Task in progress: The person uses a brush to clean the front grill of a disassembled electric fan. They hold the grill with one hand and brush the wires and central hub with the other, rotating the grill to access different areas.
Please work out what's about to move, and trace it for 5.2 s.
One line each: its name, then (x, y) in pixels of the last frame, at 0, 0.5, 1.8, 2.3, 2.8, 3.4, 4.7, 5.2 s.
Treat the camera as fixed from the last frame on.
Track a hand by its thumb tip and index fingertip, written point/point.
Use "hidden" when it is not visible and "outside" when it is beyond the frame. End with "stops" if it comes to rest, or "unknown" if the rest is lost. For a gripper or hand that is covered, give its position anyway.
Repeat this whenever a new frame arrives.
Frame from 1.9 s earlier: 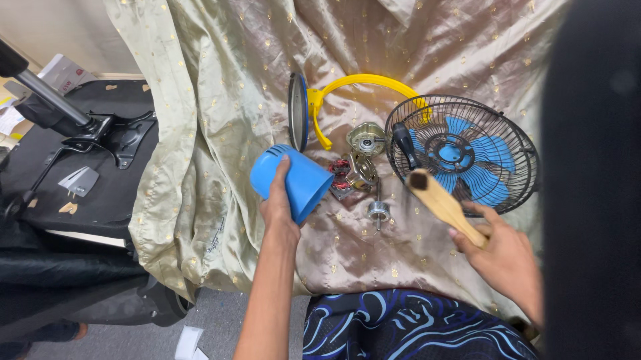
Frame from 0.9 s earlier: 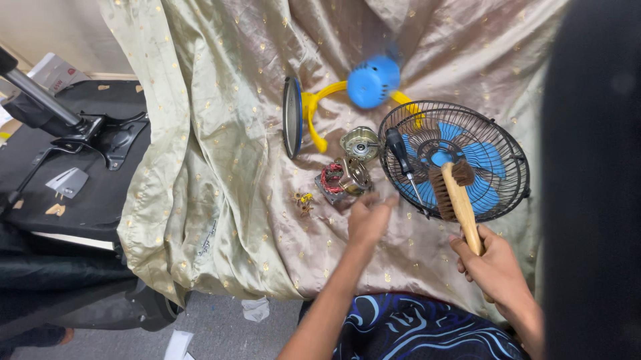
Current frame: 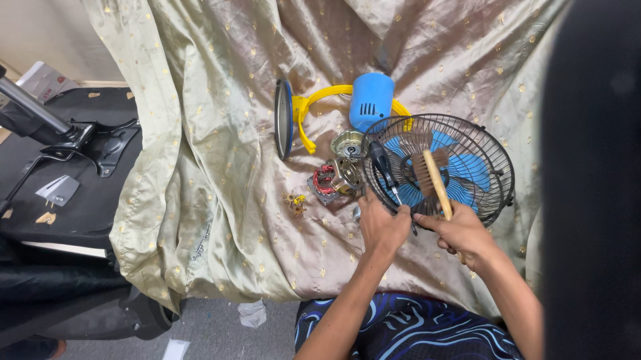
wooden brush: (436, 181) (414, 177) (371, 191) (372, 161) (370, 165) (381, 171) (391, 168) (393, 174)
black wire fan grill with open ring hub: (429, 168) (424, 184) (359, 194) (361, 194) (373, 208) (370, 214) (370, 210) (381, 218)
black-handled screwdriver: (385, 170) (378, 174) (451, 178) stops
left hand: (402, 209)/(369, 186) (401, 209)/(366, 178) (329, 218)/(325, 204) (322, 217)/(322, 193) (332, 219)/(339, 196) (334, 221)/(340, 208) (328, 165)/(351, 178) (337, 173)/(357, 179)
right hand: (414, 218)/(424, 217) (395, 205)/(417, 205) (391, 212)/(399, 166) (378, 184)/(379, 153) (374, 184)/(375, 160) (382, 188)/(383, 166) (395, 183)/(397, 160) (398, 194)/(401, 168)

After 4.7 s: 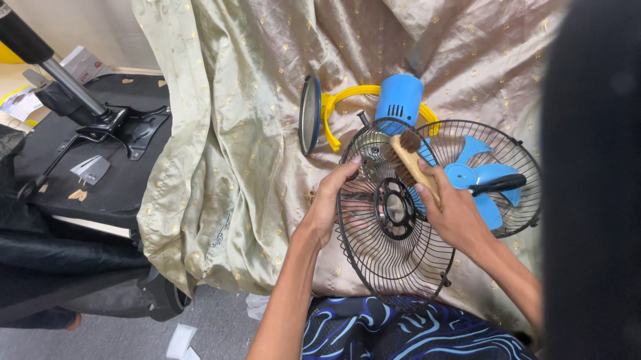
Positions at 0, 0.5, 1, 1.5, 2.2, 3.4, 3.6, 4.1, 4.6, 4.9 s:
wooden brush: (416, 168) (417, 175) (388, 193) (383, 200) (419, 171) (426, 175) (384, 210) (395, 204) (402, 193) (398, 199)
black wire fan grill with open ring hub: (395, 208) (404, 218) (398, 216) (401, 211) (404, 213) (411, 205) (410, 205) (407, 208) (402, 207) (400, 207)
left hand: (354, 160)/(375, 174) (363, 169)/(380, 177) (347, 164)/(373, 172) (351, 159)/(376, 170) (364, 167)/(377, 170) (359, 158)/(390, 185) (353, 157)/(377, 168) (351, 163)/(376, 174) (354, 166)/(373, 167) (346, 162)/(374, 174)
right hand: (418, 184)/(422, 161) (421, 196)/(425, 170) (401, 221)/(402, 187) (397, 231)/(397, 198) (418, 188)/(424, 167) (432, 194)/(438, 179) (400, 237)/(401, 216) (407, 231)/(408, 206) (410, 218)/(417, 197) (404, 222)/(409, 201)

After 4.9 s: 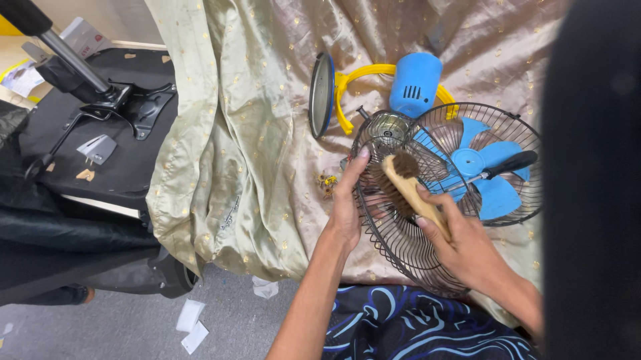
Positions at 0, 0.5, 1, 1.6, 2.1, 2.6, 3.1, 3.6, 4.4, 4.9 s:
wooden brush: (413, 191) (422, 181) (409, 185) (407, 184) (387, 210) (395, 178) (412, 165) (408, 165) (418, 167) (399, 173)
black wire fan grill with open ring hub: (416, 200) (418, 205) (419, 201) (419, 205) (413, 205) (413, 210) (416, 214) (418, 213) (417, 209) (408, 206)
left hand: (362, 151)/(389, 164) (365, 160)/(388, 165) (363, 156)/(388, 165) (361, 163)/(383, 170) (353, 161)/(374, 162) (359, 169)/(379, 176) (368, 171)/(389, 177) (372, 165)/(397, 174) (376, 181)/(386, 174) (351, 160)/(380, 168)
right hand: (417, 216)/(424, 194) (427, 205)/(434, 184) (416, 215)/(422, 191) (414, 215)/(417, 191) (405, 237)/(398, 202) (408, 207)/(405, 176) (415, 179)/(422, 164) (423, 184)/(423, 167) (426, 196)/(432, 173) (415, 203)/(415, 166)

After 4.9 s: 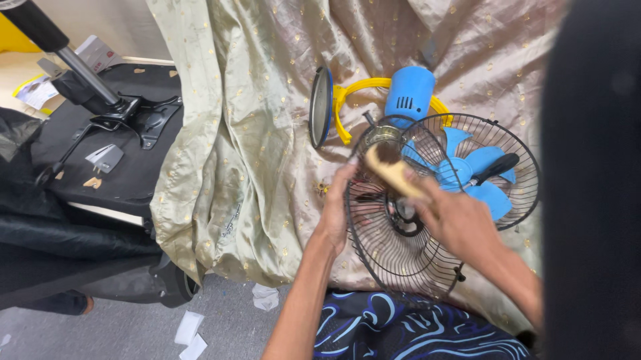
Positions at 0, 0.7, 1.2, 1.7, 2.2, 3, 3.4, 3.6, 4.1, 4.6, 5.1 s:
wooden brush: (397, 177) (405, 172) (394, 224) (407, 167) (398, 215) (395, 194) (384, 211) (397, 193) (387, 202) (393, 180) (407, 170)
left hand: (350, 164)/(378, 173) (361, 158)/(384, 169) (353, 154)/(379, 160) (355, 159)/(387, 173) (355, 160)/(377, 160) (352, 167)/(377, 174) (346, 169)/(374, 175) (346, 173)/(369, 179) (348, 178)/(373, 179) (364, 186)/(360, 160) (365, 190)/(358, 169)
right hand: (412, 205)/(411, 170) (420, 197)/(418, 171) (411, 252)/(401, 226) (412, 189)/(417, 169) (416, 238)/(406, 209) (413, 217)/(407, 196) (401, 229)/(397, 208) (412, 212)/(412, 198) (395, 223)/(395, 201) (399, 201)/(403, 183) (412, 192)/(418, 176)

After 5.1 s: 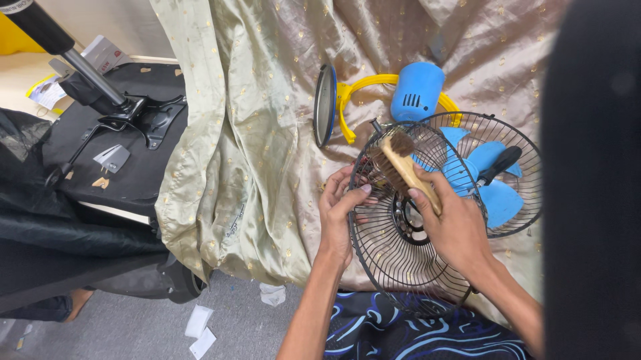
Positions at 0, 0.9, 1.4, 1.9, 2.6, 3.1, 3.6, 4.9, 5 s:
wooden brush: (407, 170) (396, 200) (393, 227) (403, 176) (406, 167) (421, 154) (398, 186) (414, 169) (412, 171)
black wire fan grill with open ring hub: (414, 215) (414, 209) (418, 206) (417, 210) (420, 201) (422, 199) (418, 199) (410, 211) (407, 206)
left hand: (363, 191)/(357, 170) (361, 189)/(357, 168) (359, 172)/(362, 170) (373, 166)/(366, 159) (379, 148)/(372, 145) (382, 153)/(374, 151) (367, 158)/(368, 156) (360, 170)/(362, 165) (357, 167)/(358, 166)
right hand: (412, 193)/(418, 176) (401, 227)/(408, 203) (406, 251)/(402, 225) (411, 204)/(415, 185) (413, 192)/(416, 182) (422, 172)/(429, 162) (405, 208)/(409, 192) (415, 188)/(421, 174) (414, 183)/(420, 169)

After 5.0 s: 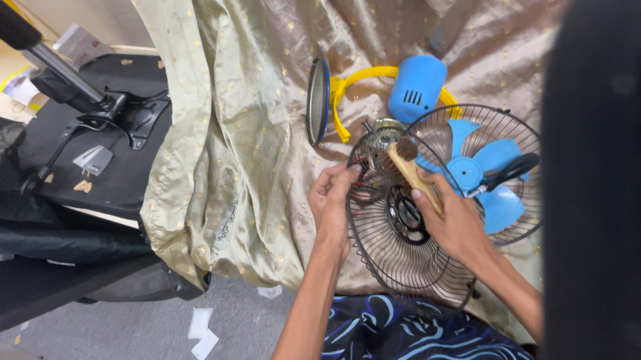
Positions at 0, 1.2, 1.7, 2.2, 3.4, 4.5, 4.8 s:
wooden brush: (413, 175) (411, 181) (421, 174) (401, 185) (413, 167) (428, 170) (408, 191)
left hand: (353, 172)/(355, 170) (349, 173)/(351, 168) (352, 175)/(357, 172) (348, 176)/(352, 168) (364, 222)/(358, 170) (366, 221)/(354, 165) (363, 217)/(363, 163)
right hand: (414, 189)/(421, 172) (420, 206)/(423, 183) (425, 190)/(427, 169) (415, 210)/(413, 183) (418, 183)/(423, 168) (430, 186)/(437, 168) (421, 217)/(431, 191)

